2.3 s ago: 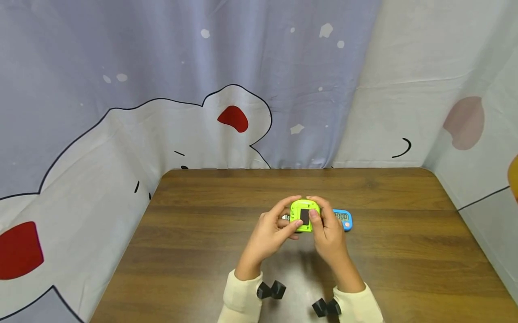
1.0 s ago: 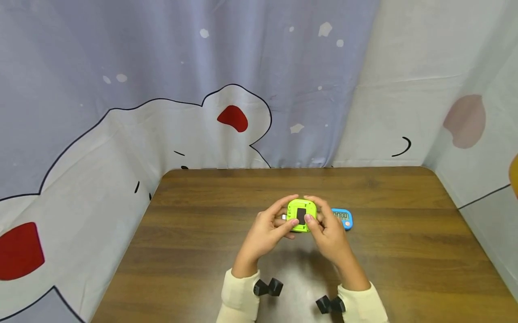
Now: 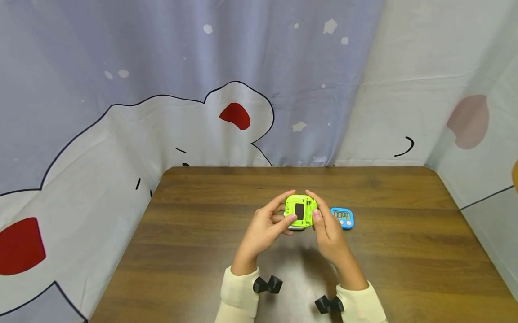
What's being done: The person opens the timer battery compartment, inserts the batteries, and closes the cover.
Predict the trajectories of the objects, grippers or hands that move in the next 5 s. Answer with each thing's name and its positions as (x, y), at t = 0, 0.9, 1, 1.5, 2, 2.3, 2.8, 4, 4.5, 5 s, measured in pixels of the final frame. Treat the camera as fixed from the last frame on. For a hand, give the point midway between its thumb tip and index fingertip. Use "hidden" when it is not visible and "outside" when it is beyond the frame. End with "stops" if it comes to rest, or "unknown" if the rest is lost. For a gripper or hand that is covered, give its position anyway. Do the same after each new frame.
lime green timer: (299, 211) (297, 209) (296, 209) (289, 206) (281, 201) (281, 199) (280, 199) (274, 197) (267, 195) (268, 196)
lime green battery cover: (313, 210) (313, 210) (312, 210) (310, 210) (303, 216) (289, 234) (287, 247) (288, 255) stops
left hand: (293, 204) (290, 203) (290, 202) (283, 199) (275, 194) (274, 193) (272, 193) (265, 192) (259, 190) (260, 190)
right hand: (307, 202) (311, 207) (311, 206) (310, 207) (302, 212) (288, 228) (286, 242) (290, 246) (281, 244) (268, 226)

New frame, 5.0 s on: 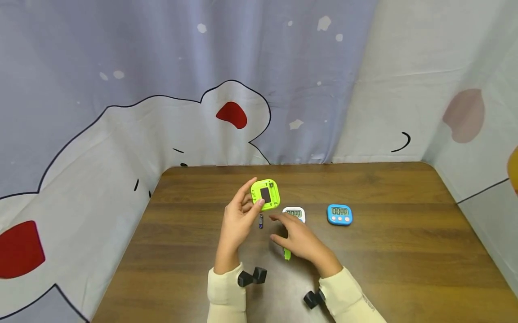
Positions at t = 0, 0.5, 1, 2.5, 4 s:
lime green timer: (265, 195) (262, 194) (264, 195) (266, 195) (277, 202)
dark blue battery: (261, 222) (261, 222) (260, 222) (267, 220) (285, 205)
left hand: (258, 189) (254, 189) (256, 189) (257, 190) (269, 195)
right hand: (267, 224) (256, 218) (256, 217) (264, 217) (283, 205)

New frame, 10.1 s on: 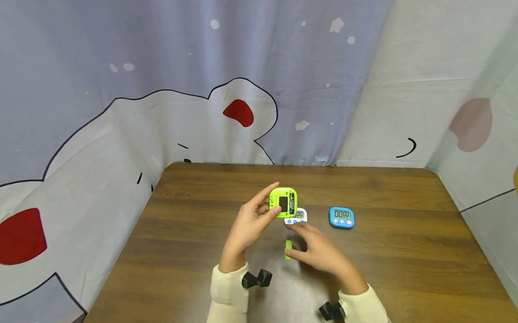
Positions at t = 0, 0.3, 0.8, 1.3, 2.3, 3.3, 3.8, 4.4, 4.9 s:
lime green timer: (283, 203) (283, 202) (282, 202) (282, 201) (283, 202) (286, 204) (296, 211) (301, 213) (303, 214)
lime green battery cover: (288, 250) (288, 250) (288, 249) (289, 249) (289, 250) (303, 226) (315, 218) stops
dark blue battery: (292, 204) (292, 203) (291, 202) (291, 202) (291, 203) (294, 205) (305, 212) (309, 214) hidden
left hand: (277, 195) (276, 195) (274, 194) (275, 194) (275, 194) (278, 196) (291, 202) (295, 205) (298, 206)
right hand: (283, 236) (285, 241) (285, 246) (286, 246) (286, 245) (301, 224) (314, 216) stops

